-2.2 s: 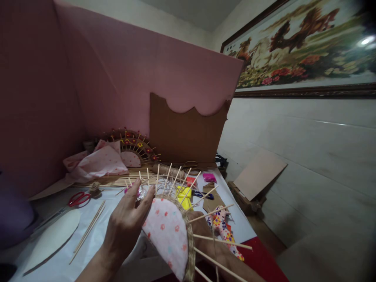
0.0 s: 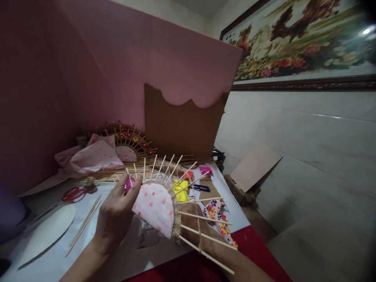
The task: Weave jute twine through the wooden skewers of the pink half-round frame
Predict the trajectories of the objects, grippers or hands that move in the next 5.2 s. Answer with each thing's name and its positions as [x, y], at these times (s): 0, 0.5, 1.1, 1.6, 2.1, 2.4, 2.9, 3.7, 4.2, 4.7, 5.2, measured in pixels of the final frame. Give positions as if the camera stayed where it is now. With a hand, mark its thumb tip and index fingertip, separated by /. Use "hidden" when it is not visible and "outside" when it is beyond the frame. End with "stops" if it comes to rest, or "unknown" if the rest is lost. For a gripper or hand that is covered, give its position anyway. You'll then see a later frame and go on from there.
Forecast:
pink half-round frame with wooden skewers: [155, 208] [155, 210] [84, 202] [115, 184] [116, 188] [115, 188] [115, 188] [118, 187] [117, 187] [113, 187] [109, 187]
jute twine strand: hidden hidden [167, 217] [165, 219] [168, 224] [167, 225] [166, 227] [167, 228] [167, 227] [170, 228] [171, 228]
left hand: [131, 193]/[140, 179] [130, 193]/[140, 179] [129, 185]/[122, 173] [149, 195]/[153, 186] [151, 196]/[151, 194] [150, 196]/[150, 189] [148, 195]/[150, 193] [150, 196]/[152, 196] [149, 196]/[152, 184] [148, 194]/[150, 185] [147, 194]/[148, 193]

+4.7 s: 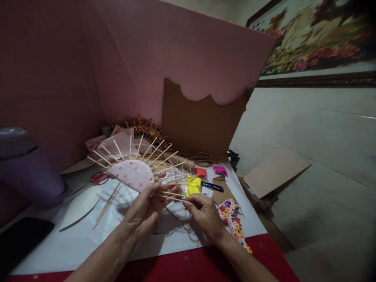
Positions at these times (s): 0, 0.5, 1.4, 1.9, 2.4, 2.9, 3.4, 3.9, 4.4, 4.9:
jute twine strand: [182, 219] [184, 220] [177, 212] [175, 212] [174, 211] [172, 211] [174, 210] [181, 217] [185, 220] [191, 217]
left hand: [163, 185]/[165, 176] [162, 184]/[164, 184] [164, 186]/[166, 180] [165, 185]/[169, 182] [162, 183]/[163, 177] [164, 185]/[164, 174] [163, 185]/[164, 180] [165, 186]/[166, 184] [167, 188]/[171, 185] [166, 188]/[166, 183]
right hand: [185, 202]/[183, 206] [192, 199]/[191, 205] [185, 219]/[179, 221] [182, 223]/[175, 225] [180, 220]/[174, 222] [177, 224]/[170, 227] [179, 215]/[172, 218] [182, 203]/[176, 200] [187, 199]/[184, 201] [193, 198]/[191, 203]

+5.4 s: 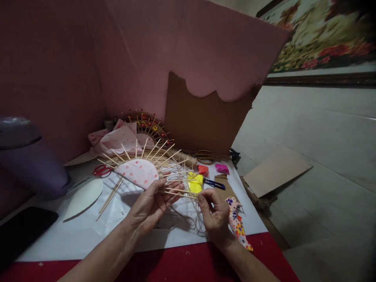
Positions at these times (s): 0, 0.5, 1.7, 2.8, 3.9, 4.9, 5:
pink half-round frame with wooden skewers: [139, 172] [142, 171] [143, 170] [146, 173] [150, 174] [158, 173] [158, 173]
jute twine strand: [196, 211] [196, 209] [199, 203] [193, 208] [194, 206] stops
left hand: [169, 182]/[169, 176] [172, 185]/[180, 183] [174, 184]/[180, 181] [173, 185]/[179, 182] [177, 189]/[181, 189] [184, 194]/[183, 189] [184, 195]/[184, 190]
right hand: [200, 198]/[199, 201] [202, 197]/[200, 199] [202, 191]/[201, 191] [199, 190]/[198, 193] [198, 187]/[199, 192] [201, 193]/[200, 196] [201, 192]/[200, 194]

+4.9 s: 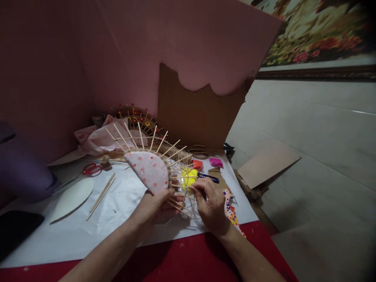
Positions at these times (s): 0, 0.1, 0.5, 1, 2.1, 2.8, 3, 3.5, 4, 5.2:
pink half-round frame with wooden skewers: [150, 170] [151, 170] [148, 169] [153, 173] [155, 167] [159, 170] [161, 171] [162, 173] [162, 173] [167, 175]
jute twine strand: [188, 201] [188, 201] [192, 206] [192, 205] [191, 204] [191, 203] [192, 203] [197, 202] stops
left hand: [177, 190]/[177, 185] [177, 191]/[177, 186] [174, 189]/[178, 186] [176, 193]/[182, 185] [175, 194]/[178, 188] [177, 199]/[179, 191] [177, 203]/[181, 196] [178, 202]/[184, 197] [178, 204]/[184, 198] [178, 211]/[184, 205]
right hand: [193, 188]/[193, 190] [194, 187]/[193, 189] [197, 179]/[199, 182] [190, 183]/[193, 187] [201, 179]/[202, 181] [204, 179]/[200, 181] [206, 177]/[205, 180] [204, 174]/[205, 176] [199, 176]/[200, 179] [208, 172]/[210, 176]

